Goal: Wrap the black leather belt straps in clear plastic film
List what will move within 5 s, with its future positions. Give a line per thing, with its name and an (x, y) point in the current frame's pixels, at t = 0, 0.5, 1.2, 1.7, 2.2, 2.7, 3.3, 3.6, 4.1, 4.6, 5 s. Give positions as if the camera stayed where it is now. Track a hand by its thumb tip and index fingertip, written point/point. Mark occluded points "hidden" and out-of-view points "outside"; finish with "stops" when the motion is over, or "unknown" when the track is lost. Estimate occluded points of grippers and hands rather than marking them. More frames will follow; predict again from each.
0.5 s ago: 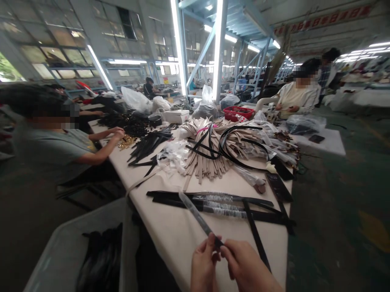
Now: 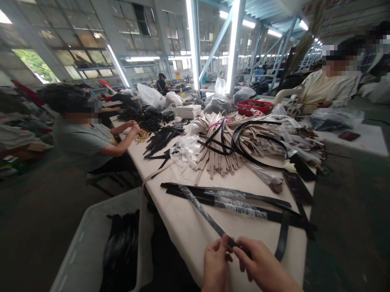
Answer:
black leather strap: (279, 256) (270, 256) (239, 238) (246, 238) (243, 236) (239, 239) (244, 228) (230, 222) (221, 227) (222, 206) (224, 219)
clear plastic sleeve: (186, 192) (184, 197) (181, 204) (185, 211) (193, 218) (195, 220) (207, 220) (205, 218) (217, 224) (239, 208) (234, 219)
left hand: (226, 237)/(233, 247) (223, 219)/(221, 223) (235, 238)/(233, 235) (225, 230)/(226, 228) (247, 245)/(245, 239) (231, 234)/(230, 231) (230, 232)/(228, 217) (151, 203)/(153, 210) unknown
right hand: (236, 249)/(237, 262) (256, 252)/(260, 266) (247, 244)/(247, 256) (254, 242)/(254, 251) (250, 241)/(252, 249) (241, 238)/(249, 250) (260, 235)/(266, 243) (241, 220)/(238, 215) (173, 224)/(175, 218) (274, 227)/(267, 221) (280, 232)/(265, 206)

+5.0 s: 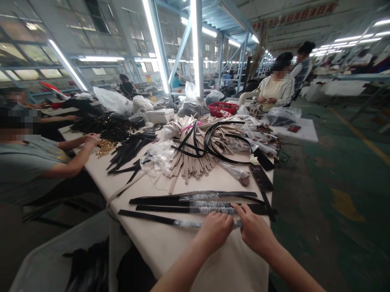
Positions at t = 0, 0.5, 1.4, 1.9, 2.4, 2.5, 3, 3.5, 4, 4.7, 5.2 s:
black leather strap: (201, 225) (201, 209) (205, 211) stops
clear plastic sleeve: (204, 225) (215, 210) (214, 214) stops
black leather strap: hidden hidden (213, 134) (216, 190) (193, 238) (195, 238) (204, 231) (218, 272) outside (229, 291) (254, 290)
clear plastic sleeve: hidden hidden hidden hidden hidden hidden (152, 171) (169, 195) (171, 203) (166, 199) (168, 208)
left hand: (231, 228)/(231, 222) (216, 217)/(216, 198) (202, 215)/(203, 219) (194, 209)/(199, 209) (199, 211)/(200, 216) (194, 208)/(194, 212) (163, 179)/(161, 182) (191, 224)/(192, 230) (199, 234)/(200, 241) (187, 219)/(188, 225) (201, 246)/(198, 251)
right hand: (248, 225)/(234, 203) (238, 193)/(236, 184) (210, 150)/(212, 151) (211, 183)/(206, 178) (200, 191)/(201, 189) (202, 186)/(202, 184) (204, 193)/(198, 197) (192, 228)/(195, 235) (197, 236)/(202, 243) (202, 254)/(199, 269) (218, 268)/outside

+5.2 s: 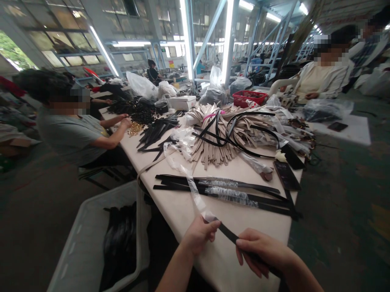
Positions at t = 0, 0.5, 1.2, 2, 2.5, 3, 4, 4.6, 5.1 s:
black leather strap: (271, 268) (254, 261) (259, 272) (263, 280) (274, 263) (273, 260) (276, 249) (252, 234) (234, 220)
clear plastic sleeve: (192, 185) (201, 190) (213, 210) (206, 214) (201, 210) (198, 205) (181, 208) (189, 215) (186, 204)
left hand: (221, 222)/(217, 225) (240, 239)/(236, 243) (202, 176)/(206, 179) (205, 195)/(204, 197) (161, 180)/(162, 181) unknown
right hand: (236, 242)/(240, 265) (229, 230)/(223, 227) (245, 263)/(245, 280) (247, 273)/(248, 288) (253, 243)/(254, 258) (242, 230)/(245, 242) (244, 221)/(247, 233) (229, 225)/(232, 236) (233, 222)/(235, 231)

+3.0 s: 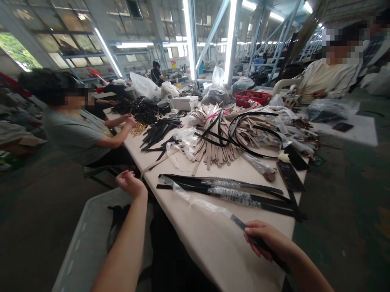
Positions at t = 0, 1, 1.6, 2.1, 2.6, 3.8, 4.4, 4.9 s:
black leather strap: (277, 260) (280, 249) (256, 233) (237, 219) (232, 219) (241, 218) (241, 213) (240, 210)
clear plastic sleeve: (201, 204) (185, 207) (192, 214) (190, 203) (190, 203) (201, 210) (219, 211) (220, 211)
right hand: (246, 229)/(248, 241) (248, 220)/(250, 233) (232, 224)/(235, 235) (236, 221)/(239, 230) (239, 225)/(241, 232) (246, 221)/(250, 229) (269, 219)/(273, 227) (270, 208)/(268, 207)

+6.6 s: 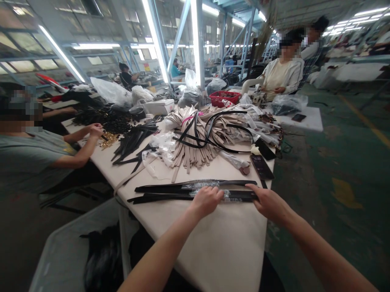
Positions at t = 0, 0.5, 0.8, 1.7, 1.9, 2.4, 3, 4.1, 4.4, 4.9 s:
bundle of sleeved black straps: (207, 187) (206, 190) (208, 189) (97, 278) (63, 290) (99, 257) stops
black leather strap: hidden hidden hidden hidden hidden hidden (194, 140) (192, 217) (191, 219) (193, 242)
clear plastic sleeve: hidden hidden hidden hidden hidden (149, 167) (149, 167) (147, 163) (150, 164) (168, 181)
left hand: (217, 196)/(219, 197) (187, 200)/(189, 178) (181, 199)/(186, 191) outside outside (114, 250)/(118, 248) (175, 193)/(178, 194) (151, 168)/(148, 171) (155, 168)/(153, 170) (185, 185)/(185, 188)
right hand: (256, 198)/(246, 184) (244, 201)/(235, 178) (239, 194)/(230, 184) (83, 230)/(86, 231) (35, 242)/(26, 244) (167, 179)/(165, 177) (183, 152)/(184, 154) (197, 171)/(195, 174) (194, 173)/(194, 176) (189, 188)/(191, 191)

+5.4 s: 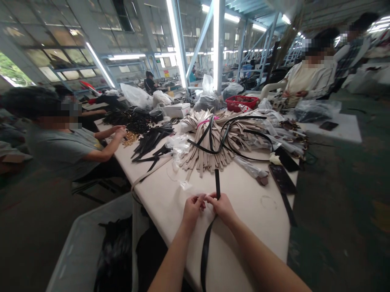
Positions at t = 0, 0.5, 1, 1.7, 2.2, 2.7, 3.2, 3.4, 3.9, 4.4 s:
black leather strap: (204, 260) (218, 270) (233, 268) (238, 265) (242, 242) (235, 242) (221, 230) (222, 227) (224, 223) (224, 215)
clear plastic sleeve: (184, 185) (185, 181) (181, 179) (186, 177) (176, 177) (167, 210) (157, 222) (159, 225) (172, 223) (182, 213)
left hand: (205, 195)/(206, 197) (203, 190)/(203, 193) (200, 187)/(201, 190) (209, 196)/(210, 203) (200, 208)/(202, 216) (201, 223)/(206, 235) (200, 217)/(207, 229) (210, 220)/(216, 237) (225, 227)/(226, 247) (208, 214)/(211, 216)
right hand: (206, 196)/(207, 201) (219, 201)/(214, 211) (213, 208)/(209, 221) (212, 208)/(212, 222) (213, 224)/(213, 234) (213, 235)/(216, 247) (220, 231)/(223, 242) (226, 230)/(231, 244) (226, 225)/(229, 236) (239, 221)/(241, 228)

